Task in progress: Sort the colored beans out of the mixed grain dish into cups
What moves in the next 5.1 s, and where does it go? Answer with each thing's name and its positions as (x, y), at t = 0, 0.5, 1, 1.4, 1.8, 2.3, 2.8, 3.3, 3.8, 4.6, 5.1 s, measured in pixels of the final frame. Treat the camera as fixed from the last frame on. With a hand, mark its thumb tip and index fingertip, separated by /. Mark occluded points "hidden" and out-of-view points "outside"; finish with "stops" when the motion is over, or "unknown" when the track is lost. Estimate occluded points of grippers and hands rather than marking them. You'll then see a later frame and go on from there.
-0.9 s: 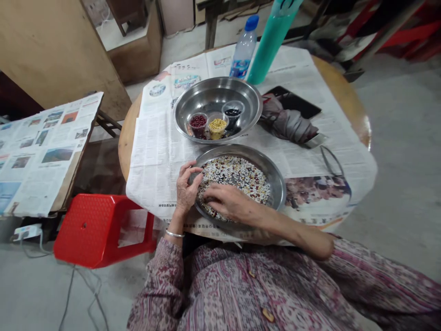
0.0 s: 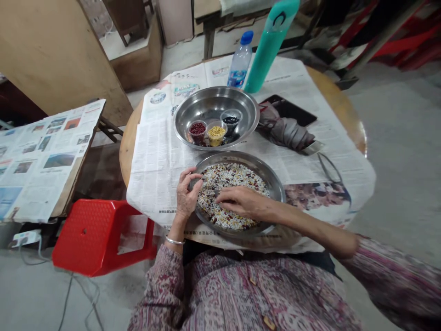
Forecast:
left hand: (200, 180)/(202, 178) (200, 180)/(202, 179) (204, 185)/(203, 181) (231, 215)/(238, 210) (237, 181)/(242, 173) (250, 219)/(254, 215) (222, 186)/(223, 178) (246, 190)/(253, 189) (238, 196)/(240, 196) (217, 180)/(216, 178) (242, 201)/(247, 199)
right hand: (220, 203)/(217, 207) (221, 195)/(214, 196) (237, 198)/(230, 196) (253, 197)/(245, 198) (262, 197)/(255, 197) (265, 197)/(256, 193) (266, 196)/(257, 193) stops

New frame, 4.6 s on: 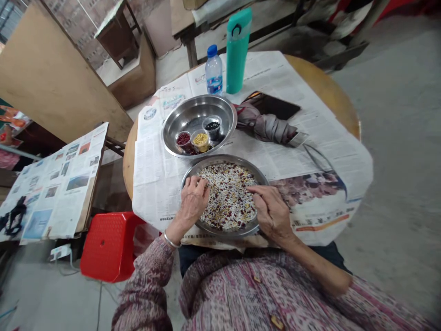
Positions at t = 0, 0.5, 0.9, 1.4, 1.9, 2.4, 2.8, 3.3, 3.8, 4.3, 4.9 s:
pinch of red beans: hidden hidden hidden (210, 170) (188, 137) (187, 136) (188, 138) hidden hidden hidden hidden
left hand: (208, 186)/(208, 184) (233, 203)/(238, 200) (213, 188)/(218, 186) (208, 171)/(211, 173) (186, 140)/(190, 141) (184, 138)/(187, 141) (184, 140)/(187, 140) (184, 139)/(188, 140) (244, 200)/(242, 199) (246, 186)/(247, 176) (206, 194)/(205, 186)

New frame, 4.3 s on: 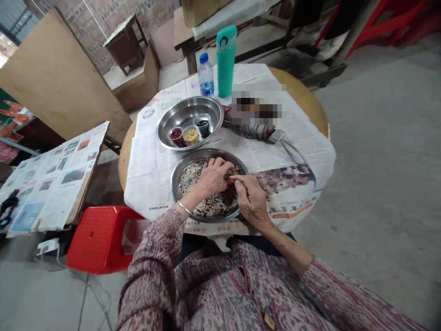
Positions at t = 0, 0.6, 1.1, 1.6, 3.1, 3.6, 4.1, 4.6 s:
left hand: (230, 179)/(232, 170) (194, 185)/(193, 178) (222, 193)/(226, 193) unknown

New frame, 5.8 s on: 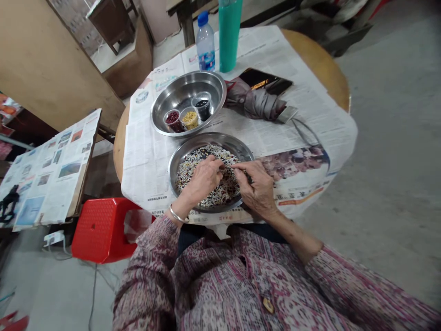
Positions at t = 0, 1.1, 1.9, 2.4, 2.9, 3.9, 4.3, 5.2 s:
left hand: (218, 172)/(224, 169) (219, 159)/(227, 159) (177, 179)/(180, 181) (174, 179)/(175, 170) (174, 179)/(178, 172) (174, 177)/(179, 172) stops
right hand: (237, 171)/(229, 170) (240, 170)/(230, 169) (234, 173)/(228, 173) (200, 202)/(188, 204) (197, 166)/(197, 161) (192, 167)/(193, 160) (201, 195)/(198, 196) (193, 188)/(190, 189)

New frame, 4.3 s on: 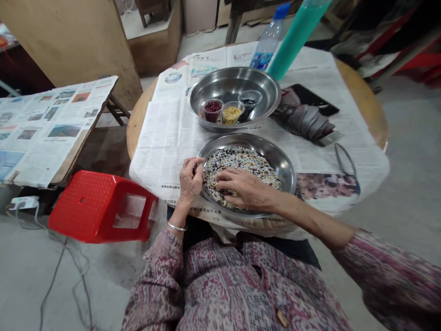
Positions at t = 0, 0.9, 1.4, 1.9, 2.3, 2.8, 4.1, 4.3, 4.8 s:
pinch of yellow beans: hidden hidden hidden hidden hidden hidden hidden (228, 180) (238, 133)
right hand: (224, 192)/(219, 193) (217, 183)/(210, 183) (224, 160)/(222, 157) unknown

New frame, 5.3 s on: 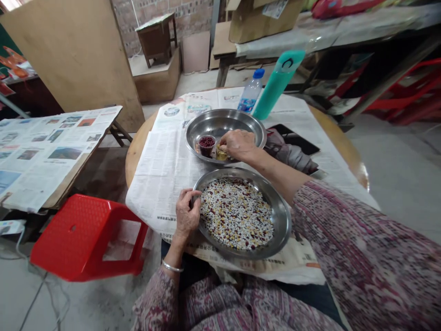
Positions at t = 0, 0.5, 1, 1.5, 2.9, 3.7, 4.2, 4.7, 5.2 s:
left hand: (197, 199)/(202, 195) (197, 199)/(202, 195) (197, 198)/(202, 194) (196, 196)/(201, 193) (228, 201)/(237, 202) (229, 194)/(239, 187) (224, 193)/(232, 193) (224, 203)/(230, 203) (250, 222)/(248, 209)
right hand: (222, 147)/(219, 146) (219, 144)/(218, 146) (215, 208)/(211, 211) (233, 193)/(227, 191) (247, 195)/(236, 195) (246, 192)/(235, 182) (250, 195)/(241, 194) (242, 201)/(235, 199) (254, 195)/(241, 190)

